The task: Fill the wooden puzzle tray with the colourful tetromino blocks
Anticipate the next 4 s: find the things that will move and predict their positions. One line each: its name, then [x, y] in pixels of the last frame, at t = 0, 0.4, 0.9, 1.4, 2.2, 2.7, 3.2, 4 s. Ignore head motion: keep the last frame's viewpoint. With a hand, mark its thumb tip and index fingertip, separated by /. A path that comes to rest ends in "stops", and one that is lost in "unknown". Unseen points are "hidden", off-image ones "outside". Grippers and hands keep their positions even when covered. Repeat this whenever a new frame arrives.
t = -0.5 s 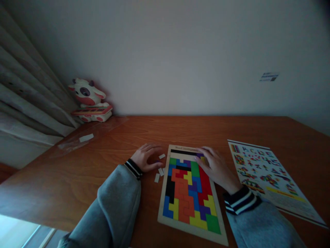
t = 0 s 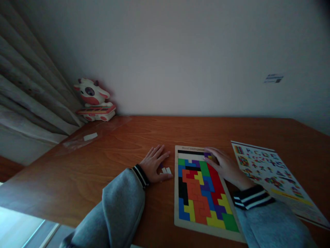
purple puzzle block: hidden hidden hidden [149, 160] [183, 168] [209, 147] [187, 161] [187, 161]
left hand: [171, 179]/[169, 153] [164, 164]/[167, 156] [154, 163]/[158, 159] [158, 164]/[159, 159] [188, 176]/[183, 163] [184, 171]/[184, 170] stops
right hand: [205, 158]/[203, 150] [204, 159]/[203, 151] [205, 157]/[201, 151] [205, 156]/[203, 150] [186, 169]/[182, 168] [215, 148]/[211, 146] [192, 163]/[187, 160] [189, 170]/[184, 162]

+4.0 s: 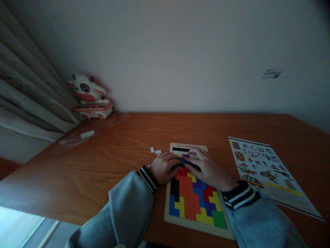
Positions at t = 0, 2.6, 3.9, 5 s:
wooden puzzle tray: [194, 187] [206, 177] [184, 190] [184, 191]
purple puzzle block: [184, 157] [178, 160] stops
green puzzle block: hidden [158, 159] [151, 158] hidden
left hand: [180, 168]/[182, 165] [165, 159]/[163, 147] [159, 163]/[159, 155] [168, 150]/[167, 151]
right hand: [186, 166]/[181, 158] [224, 165]/[220, 160] [193, 153]/[190, 151] [194, 152]/[192, 150]

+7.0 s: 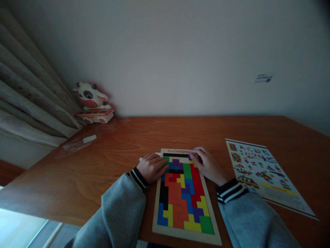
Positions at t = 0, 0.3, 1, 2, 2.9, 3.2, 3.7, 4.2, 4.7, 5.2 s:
left hand: [168, 167]/[168, 162] [168, 167]/[168, 163] [169, 168]/[169, 160] [148, 162]/[150, 161] [175, 167]/[175, 161] [174, 166]/[174, 161] [163, 159]/[165, 153] [157, 160]/[159, 154] [158, 159]/[160, 154] [164, 155]/[164, 154]
right hand: [191, 155]/[189, 155] [191, 156]/[189, 155] [188, 161]/[184, 156] [190, 158]/[187, 155] [191, 157]/[187, 152] [191, 158]/[187, 153] [191, 159]/[187, 155] [178, 171]/[171, 163] [184, 166]/[179, 158] [185, 162]/[183, 151]

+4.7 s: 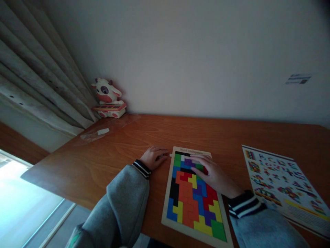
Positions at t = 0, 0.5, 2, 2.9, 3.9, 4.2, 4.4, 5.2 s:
small white tile: [166, 155] hidden [186, 156] hidden [184, 158] stops
small white tile: hidden hidden [160, 149] [160, 149] [164, 154] [166, 155] stops
left hand: [167, 157]/[169, 152] [173, 154]/[173, 154] [187, 154]/[187, 153] [191, 166]/[193, 159] [165, 158]/[166, 154] [165, 156]/[167, 157] [166, 156]/[167, 156] [166, 156]/[169, 155]
right hand: [193, 168]/[188, 159] [195, 164]/[193, 152] [195, 166]/[189, 159] [197, 165]/[192, 156] [199, 163]/[195, 154] stops

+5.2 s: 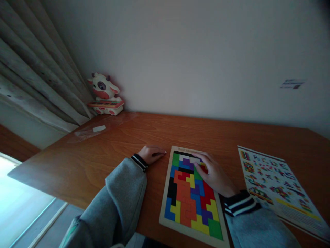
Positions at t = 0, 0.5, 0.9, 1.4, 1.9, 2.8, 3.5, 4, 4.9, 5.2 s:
wooden puzzle tray: [193, 193] [193, 193] [193, 193] [193, 193] [193, 193] [191, 203] [188, 205] [191, 202] stops
small white tile: [165, 152] [164, 151] [164, 150] [165, 152] [168, 155] [186, 152] [186, 155] [189, 158] [188, 150] [191, 158]
left hand: [163, 155]/[166, 154] [164, 155]/[165, 155] [164, 153]/[165, 151] [164, 154]/[165, 153] [168, 157]/[168, 154] [186, 155]/[184, 152] [186, 157]/[185, 154] [188, 160]/[188, 158] [187, 153]/[186, 151] [192, 161]/[192, 159]
right hand: [195, 163]/[192, 154] [195, 163]/[191, 155] [196, 163]/[193, 152] [209, 153]/[212, 144] [196, 162]/[199, 150] [193, 165]/[193, 153] [184, 211]/[184, 184] [206, 181]/[198, 171] [195, 164]/[194, 156] [194, 157]/[192, 154]

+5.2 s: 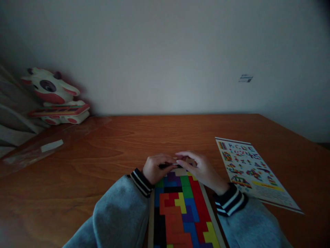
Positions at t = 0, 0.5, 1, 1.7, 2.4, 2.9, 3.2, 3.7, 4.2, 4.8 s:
left hand: [177, 166]/[177, 163] [175, 162]/[174, 162] [176, 164]/[176, 163] [175, 163]/[175, 162] [175, 160]/[173, 158] [177, 164]/[176, 162] stops
right hand: [179, 161]/[176, 157] [182, 165]/[181, 166] [178, 174]/[180, 174] [179, 166]/[179, 164] [179, 162]/[179, 163] [179, 165]/[179, 161] [179, 173]/[181, 169] [179, 173]/[180, 172] [181, 167]/[179, 164] [180, 169]/[178, 168]

